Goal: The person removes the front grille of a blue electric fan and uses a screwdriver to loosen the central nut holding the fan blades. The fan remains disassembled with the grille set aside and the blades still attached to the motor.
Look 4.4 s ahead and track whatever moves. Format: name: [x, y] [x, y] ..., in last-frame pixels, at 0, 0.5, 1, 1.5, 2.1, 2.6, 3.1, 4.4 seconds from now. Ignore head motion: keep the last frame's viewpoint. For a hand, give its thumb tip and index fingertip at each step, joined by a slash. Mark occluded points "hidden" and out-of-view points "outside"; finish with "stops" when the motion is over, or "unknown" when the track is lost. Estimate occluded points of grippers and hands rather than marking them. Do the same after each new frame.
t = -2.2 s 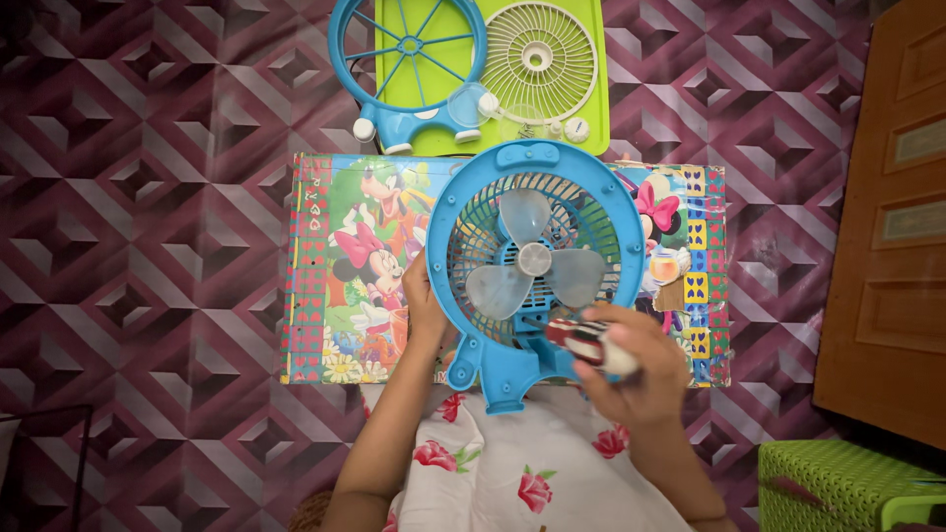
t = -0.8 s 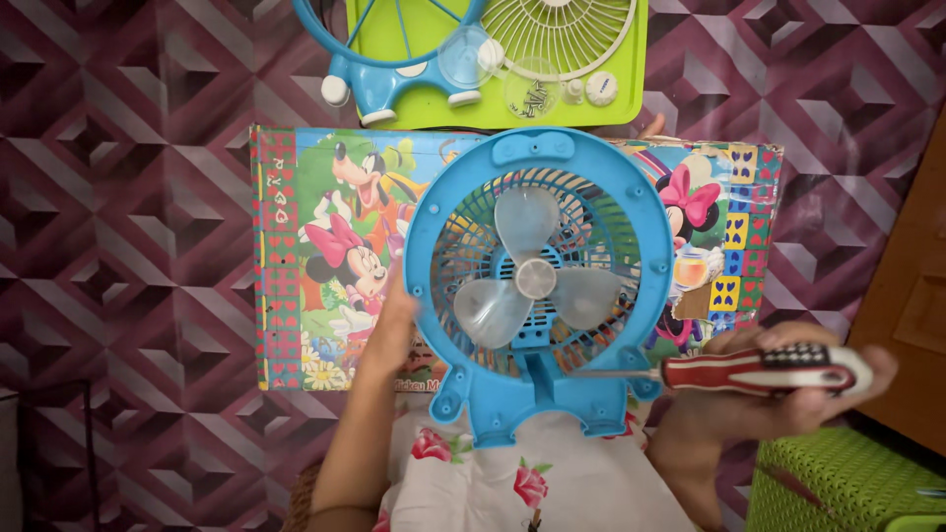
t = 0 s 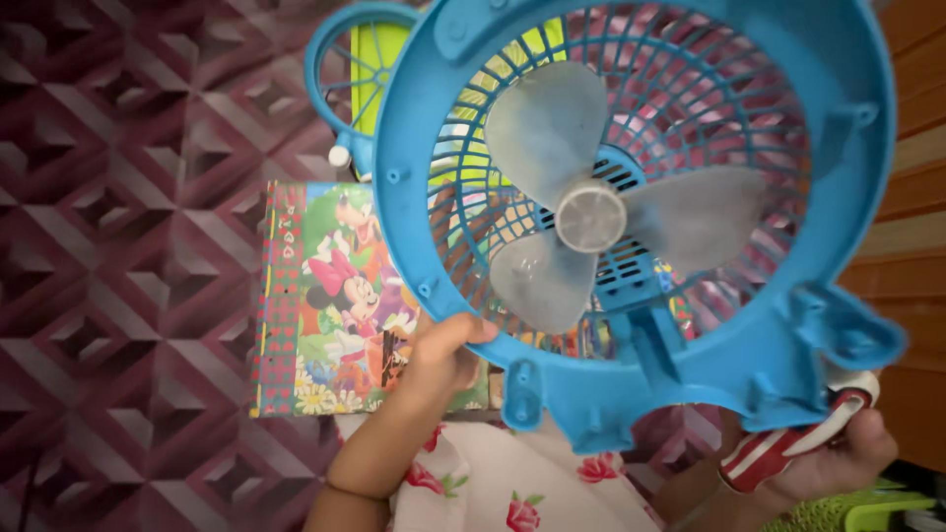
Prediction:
blue fan housing with clear blades: [599, 217] [642, 183] [540, 157] [509, 172] [521, 212] [511, 201] [514, 210] [529, 304]
screwdriver with American flag handle: [776, 448] [833, 464] outside outside outside outside outside [741, 360]
left hand: [478, 335]/[462, 227] [530, 357]/[523, 238] [498, 320]/[480, 250] [486, 345]/[468, 256] [487, 405]/[456, 282] [487, 394]/[469, 283] [486, 399]/[462, 288] [466, 342]/[458, 313]
right hand: [874, 418]/[833, 367] outside outside outside outside outside outside [812, 382]/[866, 358]

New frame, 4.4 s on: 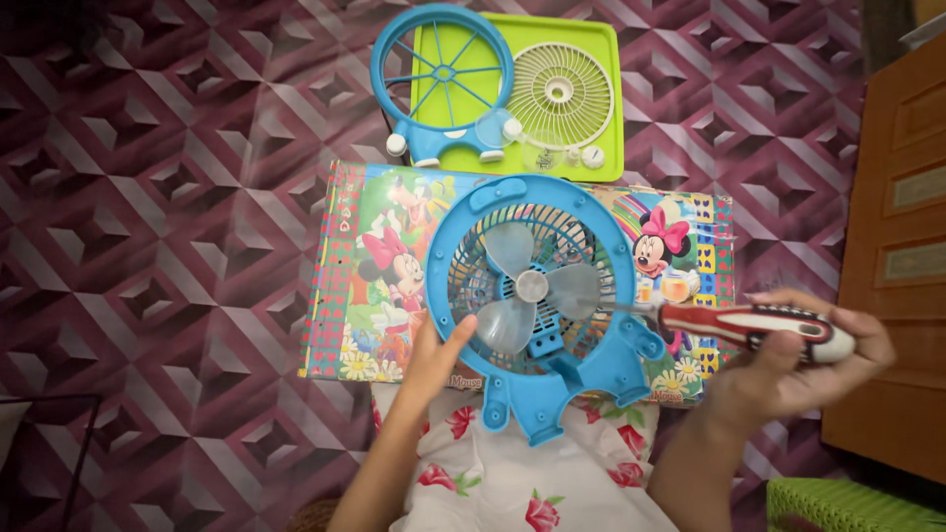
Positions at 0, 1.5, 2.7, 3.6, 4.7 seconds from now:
blue fan housing with clear blades: [532, 288] [527, 320] [518, 323] stops
screwdriver with American flag handle: [724, 324] [559, 359] [546, 356] [534, 356] [537, 354]
left hand: [471, 320]/[464, 296] [443, 349]/[407, 307] [464, 344]/[451, 308] [526, 367]/[512, 293] [522, 377]/[521, 293]
right hand: [784, 336]/[832, 320] [541, 382]/[575, 350] [542, 385]/[539, 359] [525, 388]/[536, 351] [536, 378]/[546, 363]

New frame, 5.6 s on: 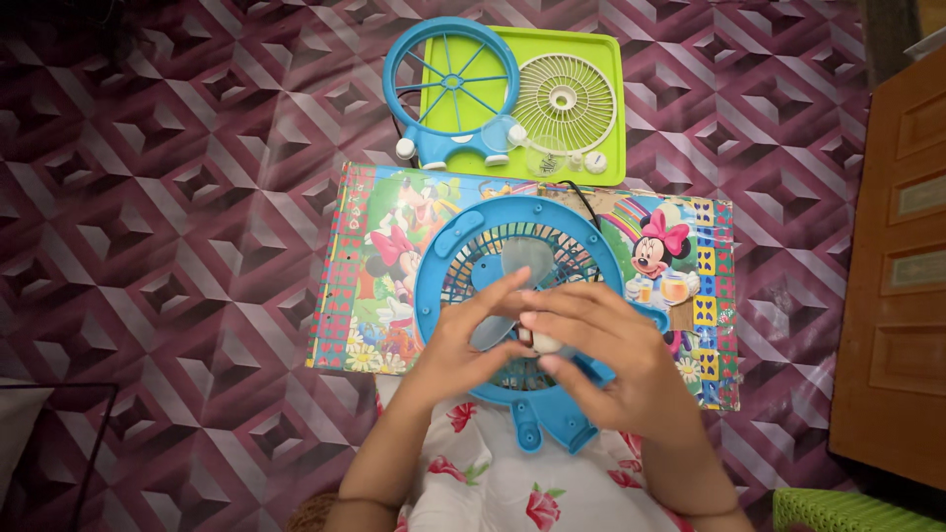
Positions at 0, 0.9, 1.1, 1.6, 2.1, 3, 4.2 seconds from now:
screwdriver with American flag handle: [538, 337] [539, 319] [546, 323] [533, 318] [523, 313] [544, 329] [534, 317]
right hand: [539, 365]/[537, 318] [550, 336]/[540, 321] [544, 355]/[544, 327] [543, 353]/[540, 312] [529, 352]/[527, 311] [550, 357]/[563, 337] [534, 338]/[557, 304]

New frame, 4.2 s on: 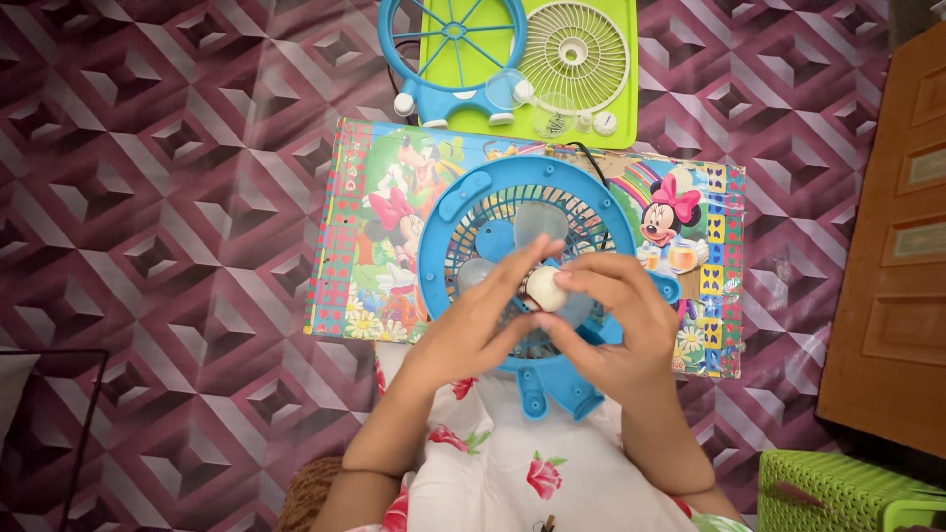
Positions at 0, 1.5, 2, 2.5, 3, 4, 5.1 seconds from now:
screwdriver with American flag handle: [542, 290] [540, 278] [537, 283] [533, 276] [528, 282] [554, 287] [653, 274]
left hand: [539, 320]/[543, 238] [524, 308]/[535, 239] [532, 311]/[532, 237] [514, 303]/[526, 241] [516, 306]/[521, 247] [527, 300]/[522, 233] [453, 251]/[441, 222]
right hand: [541, 312]/[568, 277] [547, 303]/[571, 259] [540, 306]/[567, 259] [552, 290]/[568, 269] [544, 297]/[559, 259] [537, 306]/[556, 251] [655, 278]/[703, 242]

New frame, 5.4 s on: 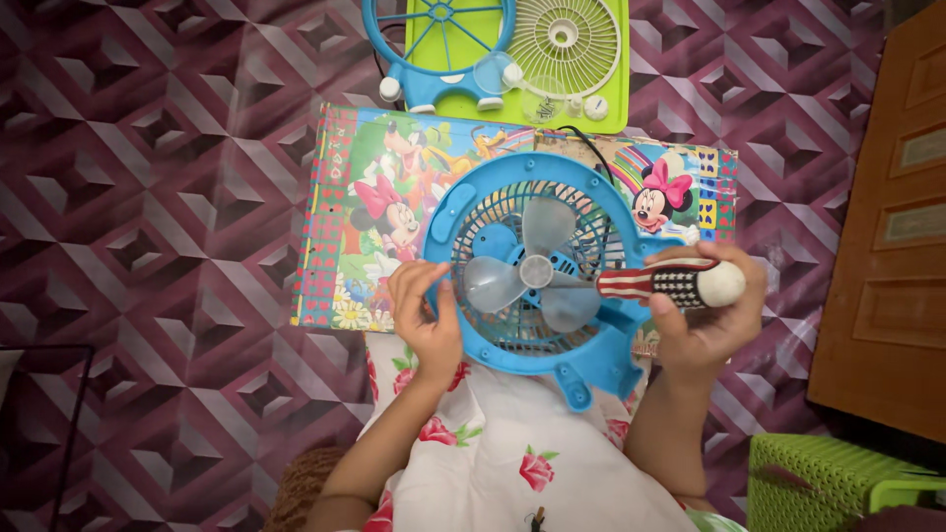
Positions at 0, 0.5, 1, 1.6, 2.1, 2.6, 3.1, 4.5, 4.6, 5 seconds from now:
screwdriver with American flag handle: [650, 282] [610, 295] [576, 305] [567, 312] [560, 301] [571, 298] stops
left hand: [447, 280]/[446, 268] [461, 278]/[462, 259] [463, 277]/[467, 261] [553, 329]/[570, 270] [551, 331]/[551, 263] [558, 328]/[580, 265] [557, 316]/[580, 260] [552, 324]/[574, 266] [553, 324]/[577, 266] [557, 326]/[573, 248]
right hand: [653, 292]/[705, 253] [601, 303]/[637, 262] [560, 328]/[585, 289] [575, 330]/[579, 305] [570, 328]/[586, 296] [583, 315]/[600, 286] [591, 319]/[604, 293] [585, 323]/[591, 296] [576, 328]/[591, 297] [593, 322]/[592, 295]

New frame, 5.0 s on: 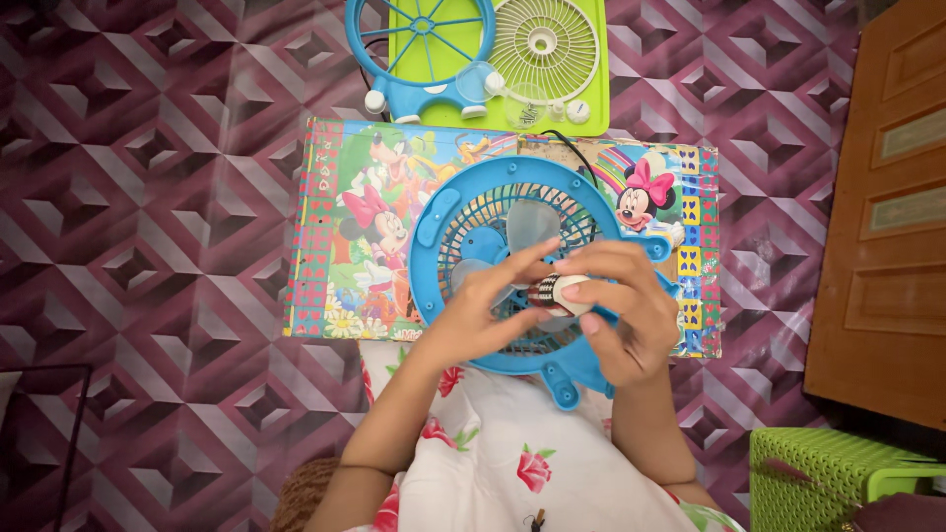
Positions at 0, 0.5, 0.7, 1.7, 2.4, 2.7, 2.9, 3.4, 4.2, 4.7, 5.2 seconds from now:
screwdriver with American flag handle: [556, 293] [553, 291] [554, 287] [679, 281] [600, 295] [570, 303] [548, 300] [541, 289] [534, 295] [539, 274] [552, 256]
left hand: [545, 321]/[556, 242] [541, 313]/[552, 240] [543, 312]/[552, 243] [440, 242]/[412, 185] [417, 257]/[446, 219] [415, 255]/[447, 216] [415, 253]/[445, 215] [412, 243]/[445, 208] [531, 307]/[511, 189] [542, 298]/[529, 182] [542, 282]/[540, 191]
right hand: [577, 315]/[575, 288] [543, 323]/[575, 275] [539, 308]/[586, 259] [727, 289]/[781, 257] [612, 315]/[668, 282] [567, 322]/[610, 292] [542, 309]/[566, 286] [523, 305]/[534, 258] [517, 318]/[508, 251] [521, 303]/[520, 236] [528, 289]/[534, 229]

